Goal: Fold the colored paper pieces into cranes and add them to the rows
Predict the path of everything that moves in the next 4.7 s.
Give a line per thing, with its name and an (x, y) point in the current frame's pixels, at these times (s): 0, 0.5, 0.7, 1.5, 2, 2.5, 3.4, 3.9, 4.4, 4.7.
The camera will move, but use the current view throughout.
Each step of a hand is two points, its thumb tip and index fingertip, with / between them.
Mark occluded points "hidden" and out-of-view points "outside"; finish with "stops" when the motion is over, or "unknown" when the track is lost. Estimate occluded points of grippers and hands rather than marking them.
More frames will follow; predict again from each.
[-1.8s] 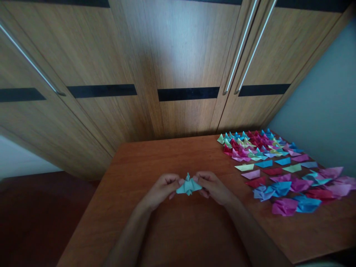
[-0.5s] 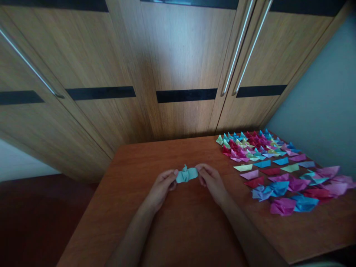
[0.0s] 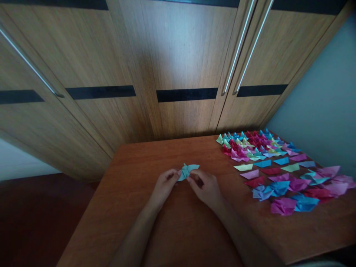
mint green paper crane: (187, 172) (193, 173) (213, 190) (262, 209) (261, 208) (261, 208) (261, 208) (262, 209) (258, 209) (256, 211)
left hand: (182, 172)/(182, 180) (176, 168)/(180, 180) (178, 169)/(181, 179) (180, 170)/(181, 178) (180, 171)/(182, 178) (180, 170)/(181, 178) (184, 175)/(185, 179) (248, 216)/(244, 215) (248, 216)/(250, 222) (245, 216)/(248, 222)
right hand: (191, 178)/(190, 176) (199, 178)/(198, 180) (221, 199)/(220, 198) (271, 220)/(273, 217) (269, 218)/(273, 215) (275, 221)/(279, 216) (281, 215)/(287, 209) (283, 213)/(285, 208) (286, 212)/(288, 208) (293, 213)/(294, 211)

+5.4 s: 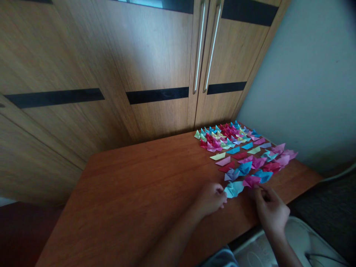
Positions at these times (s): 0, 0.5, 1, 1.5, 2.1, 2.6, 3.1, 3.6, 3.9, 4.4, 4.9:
mint green paper crane: (234, 190) (233, 192) (233, 192) (224, 201) (218, 204) (217, 205) (216, 204) (216, 200) (219, 199) (222, 197) (227, 199)
left hand: (225, 196)/(228, 201) (226, 195)/(229, 201) (224, 197)/(225, 202) (211, 203)/(213, 209) (207, 203)/(208, 209) (203, 204)/(201, 210) (203, 203)/(203, 212) (201, 200)/(202, 209) (202, 191)/(203, 202) (215, 196)/(216, 201) (217, 199)/(218, 206)
right hand: (257, 187)/(258, 186) (252, 188)/(256, 186) (254, 188)/(256, 185) (248, 200)/(244, 200) (229, 203)/(228, 208) (235, 202)/(238, 209) (232, 199)/(233, 207) (233, 196)/(233, 205) (236, 192)/(234, 203) (233, 193)/(232, 199) (247, 191)/(246, 196)

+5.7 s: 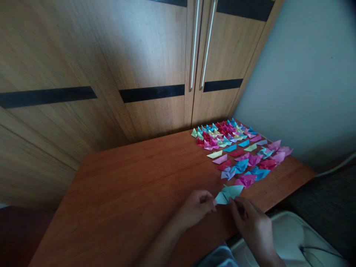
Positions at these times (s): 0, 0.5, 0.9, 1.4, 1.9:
left hand: (217, 202)/(218, 207) (210, 199)/(212, 204) (210, 199)/(212, 204) (210, 199)/(212, 203) (212, 198)/(213, 197)
right hand: (233, 204)/(234, 202) (235, 195)/(237, 192) (233, 195)/(237, 195) (233, 198)/(236, 194) (244, 190)/(249, 184)

